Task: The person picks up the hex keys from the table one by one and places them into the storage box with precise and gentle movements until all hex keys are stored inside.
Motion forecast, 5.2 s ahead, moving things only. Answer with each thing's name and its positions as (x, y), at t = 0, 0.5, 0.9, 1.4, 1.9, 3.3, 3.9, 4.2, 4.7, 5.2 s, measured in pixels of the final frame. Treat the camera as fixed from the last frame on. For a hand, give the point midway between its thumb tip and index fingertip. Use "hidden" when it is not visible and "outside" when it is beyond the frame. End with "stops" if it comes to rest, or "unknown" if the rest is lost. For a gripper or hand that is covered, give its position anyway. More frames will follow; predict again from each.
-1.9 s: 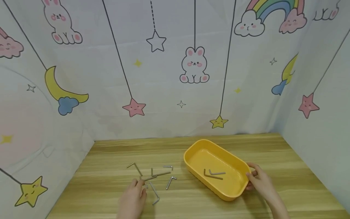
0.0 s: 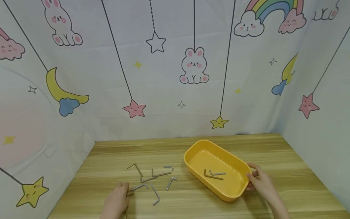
bronze hex key: (126, 205) (127, 205) (127, 205) (127, 205) (128, 206) (136, 200) (142, 193) (149, 190) (160, 184) (172, 174)
left hand: (126, 194) (126, 192) (128, 191) (126, 194) (126, 196) (133, 191) (141, 186) (148, 183) (158, 176) (169, 166)

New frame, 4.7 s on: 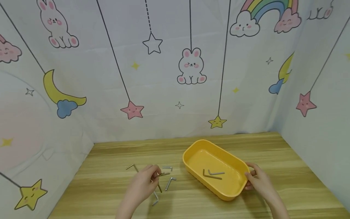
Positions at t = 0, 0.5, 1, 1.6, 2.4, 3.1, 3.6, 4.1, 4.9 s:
bronze hex key: (159, 184) (170, 173) (178, 165) (190, 160) (196, 165) (195, 163) (197, 168) stops
left hand: (156, 176) (168, 166) (175, 157) (187, 151) (194, 158) (192, 155) (191, 156) (189, 159) (179, 169)

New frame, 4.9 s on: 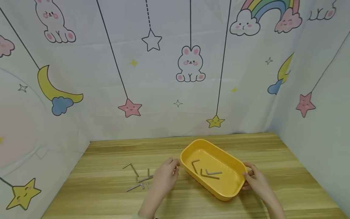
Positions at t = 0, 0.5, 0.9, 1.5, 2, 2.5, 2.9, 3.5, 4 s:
left hand: (176, 167) (165, 171) (157, 175) (149, 179) (143, 184) (140, 184) stops

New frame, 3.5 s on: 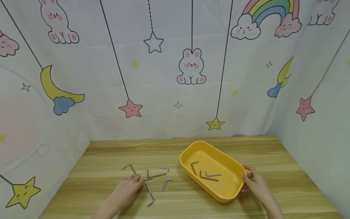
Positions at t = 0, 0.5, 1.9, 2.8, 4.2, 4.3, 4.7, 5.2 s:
silver hex key: (141, 186) (140, 187) (149, 182) (171, 171) (196, 160) (197, 160) (200, 161) (203, 165)
left hand: (139, 184) (138, 184) (145, 179) (166, 171) (195, 160) (196, 159) (198, 160) (201, 164)

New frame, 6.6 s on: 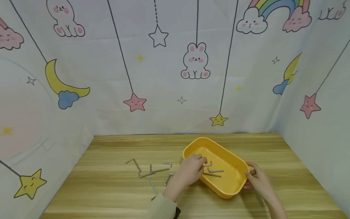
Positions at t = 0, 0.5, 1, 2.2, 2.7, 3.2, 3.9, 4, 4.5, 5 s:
short silver hex key: (168, 179) (168, 179) hidden (172, 174) (172, 175) (172, 178) (179, 175) (181, 174) hidden hidden
left hand: (201, 163) (196, 171) (184, 171) (168, 173) (170, 172) (169, 175) (176, 170) (176, 170) (181, 168) (194, 167)

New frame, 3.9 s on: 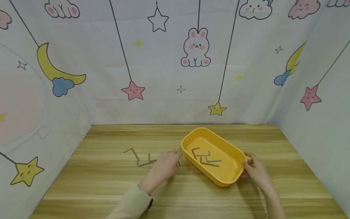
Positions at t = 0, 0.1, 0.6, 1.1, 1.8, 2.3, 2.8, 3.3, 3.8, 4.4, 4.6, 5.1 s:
short silver hex key: (178, 163) (180, 162) hidden hidden (214, 157) (222, 163) (223, 168) (222, 168) (221, 171) (220, 173) stops
left hand: (175, 159) (175, 159) (180, 156) (193, 155) (209, 156) (217, 162) (218, 168) (218, 167) (218, 167) (213, 166) (210, 167) (200, 170)

